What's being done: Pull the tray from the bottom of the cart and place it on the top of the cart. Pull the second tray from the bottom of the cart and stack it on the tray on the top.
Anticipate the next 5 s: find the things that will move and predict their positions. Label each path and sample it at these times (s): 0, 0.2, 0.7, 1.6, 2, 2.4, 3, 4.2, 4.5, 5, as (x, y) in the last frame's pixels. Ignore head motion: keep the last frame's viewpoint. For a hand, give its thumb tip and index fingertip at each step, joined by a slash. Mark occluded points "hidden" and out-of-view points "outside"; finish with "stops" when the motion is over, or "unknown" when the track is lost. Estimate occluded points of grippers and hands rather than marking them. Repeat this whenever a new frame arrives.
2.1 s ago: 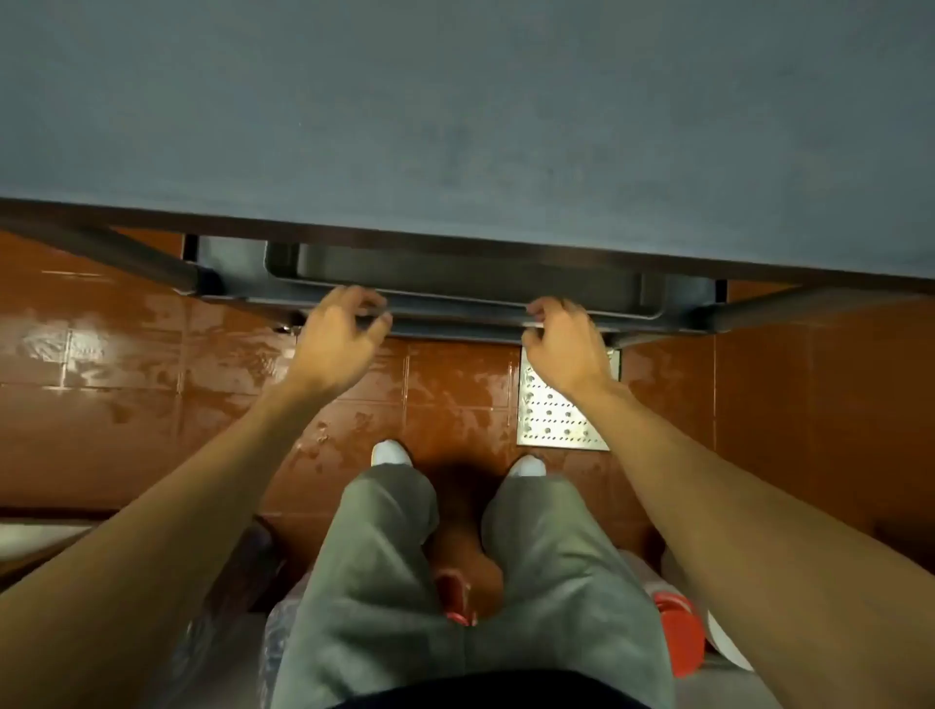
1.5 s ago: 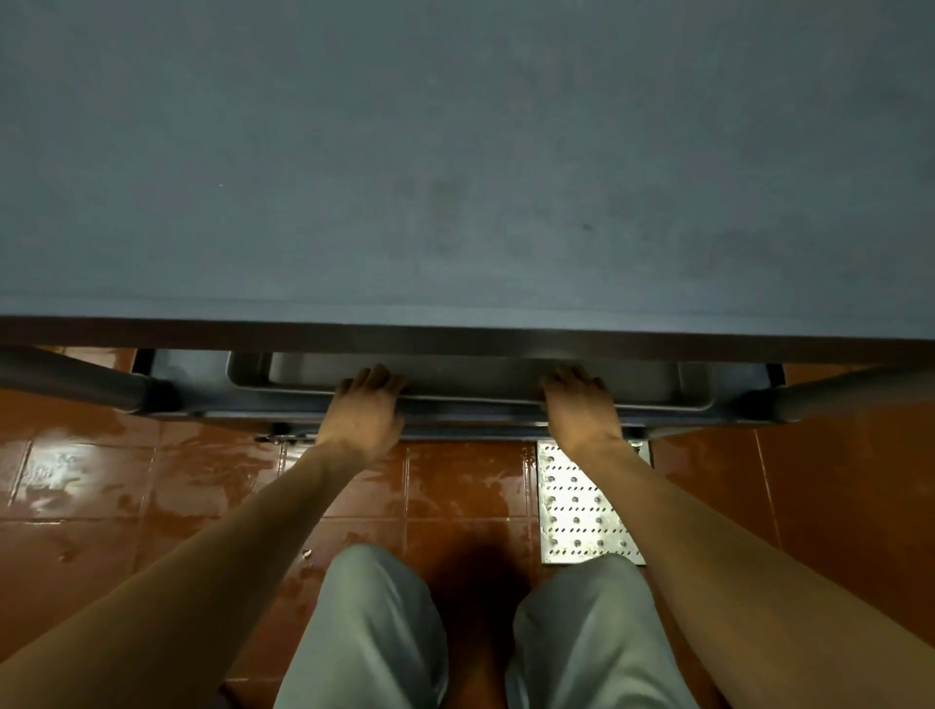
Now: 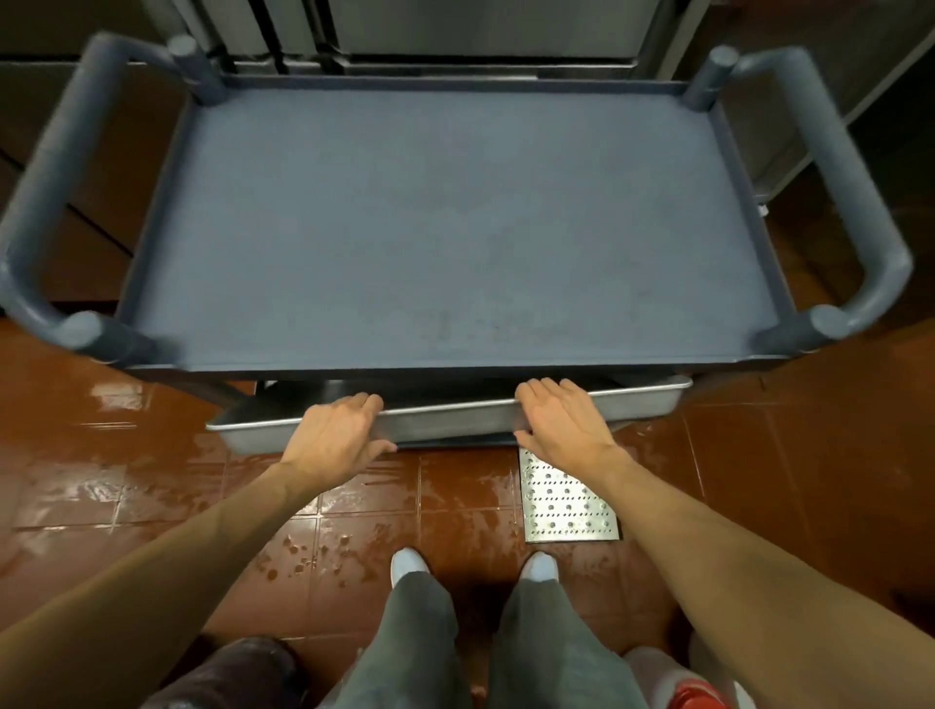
silver metal baking tray: (450, 411) (449, 429) (437, 443) (455, 67) (450, 143) (456, 176) (454, 217) (452, 206) stops
left hand: (397, 443)/(375, 412) (393, 460)/(385, 420) (366, 534)/(321, 446) (299, 57)/outside (345, 152)/(298, 89) (372, 224)/(342, 198) (383, 314)/(381, 318) (433, 426)/(434, 417) (430, 429)/(430, 424) (444, 442)/(440, 432)
right hand: (518, 425)/(523, 402) (519, 452)/(519, 418) (551, 511)/(556, 421) (576, 62)/outside (519, 153)/(579, 86) (523, 249)/(549, 207) (549, 319)/(532, 302) (475, 426)/(475, 417) (479, 435)/(476, 426) (486, 438)/(486, 431)

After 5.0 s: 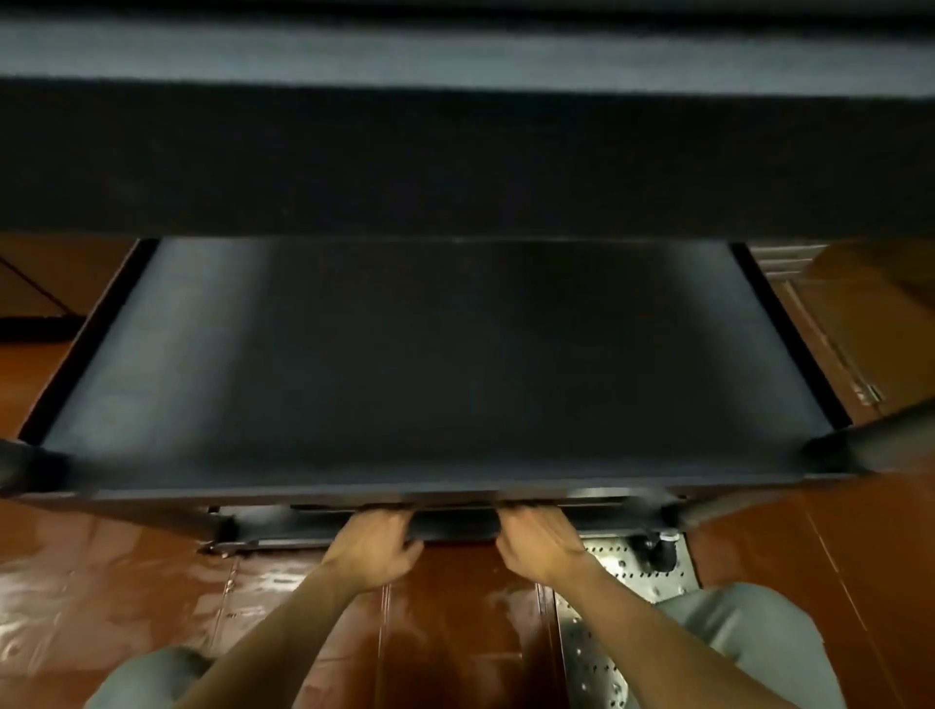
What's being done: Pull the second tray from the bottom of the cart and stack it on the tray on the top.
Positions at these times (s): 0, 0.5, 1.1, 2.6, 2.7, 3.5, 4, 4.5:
silver metal baking tray: hidden (458, 482) (455, 486) (450, 612) (444, 641) (421, 663) outside outside
left hand: (422, 535)/(417, 515) (403, 530)/(407, 490) (402, 520)/(409, 487) outside/(330, 635) outside/(295, 698) unknown
right hand: (501, 527)/(500, 512) (512, 518)/(501, 492) (519, 513)/(507, 498) outside/(574, 674) outside unknown

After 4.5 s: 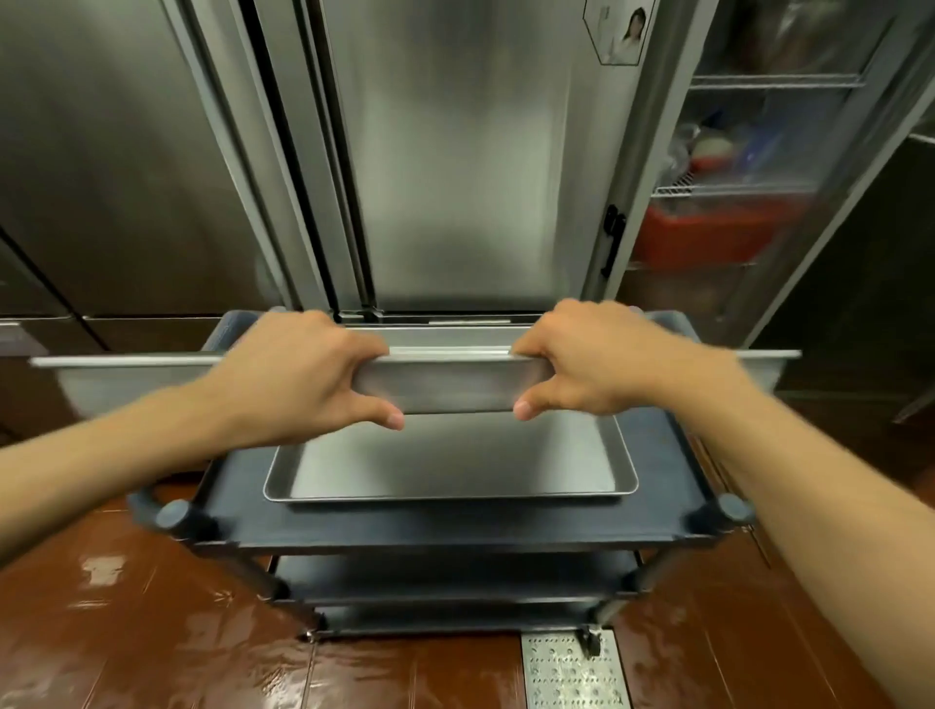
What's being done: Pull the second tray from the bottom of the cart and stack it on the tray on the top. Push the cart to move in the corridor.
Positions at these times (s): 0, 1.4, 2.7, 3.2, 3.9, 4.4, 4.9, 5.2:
silver metal baking tray: (446, 380) (450, 417) (431, 423) stops
left hand: (413, 431)/(356, 386) (375, 508)/(384, 495) (581, 253)/(603, 244) (846, 199)/(853, 195) (828, 164)/(824, 164) (830, 204)/(799, 202) (839, 273)/(793, 277) (845, 276)/(800, 289)
right hand: (504, 413)/(553, 375) (519, 499)/(504, 488) (812, 295)/(770, 276) outside outside (804, 155)/(792, 156) (725, 184)/(706, 196) (707, 197)/(693, 210)

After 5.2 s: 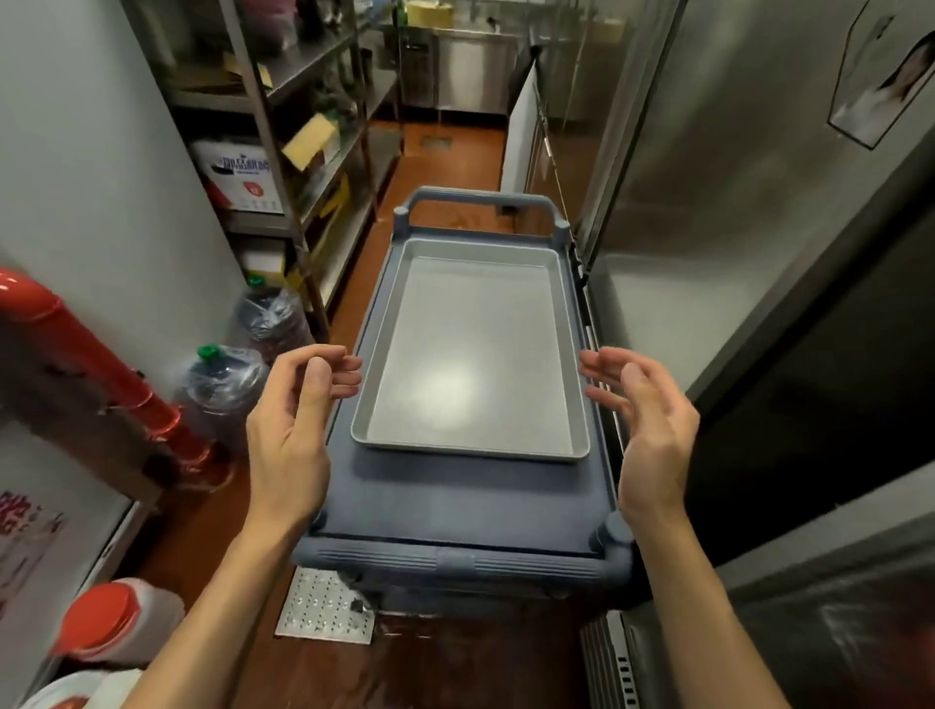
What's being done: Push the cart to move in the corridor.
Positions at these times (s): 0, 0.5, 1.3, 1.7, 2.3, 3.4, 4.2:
gray three-shelf utility cart: (470, 402) (468, 396) (464, 320) (467, 271) (463, 205) (482, 152) (488, 147)
left hand: (317, 361)/(345, 353) (414, 536)/(377, 572) (413, 410)/(384, 437) (428, 332)/(406, 356) (425, 245)/(410, 257) (454, 180)/(450, 183) (474, 156)/(465, 176)
right hand: (628, 369)/(598, 355) (515, 559)/(522, 584) (502, 421)/(509, 448) (503, 340)/(512, 363) (484, 244)/(491, 263) (503, 174)/(506, 182) (511, 171)/(517, 185)

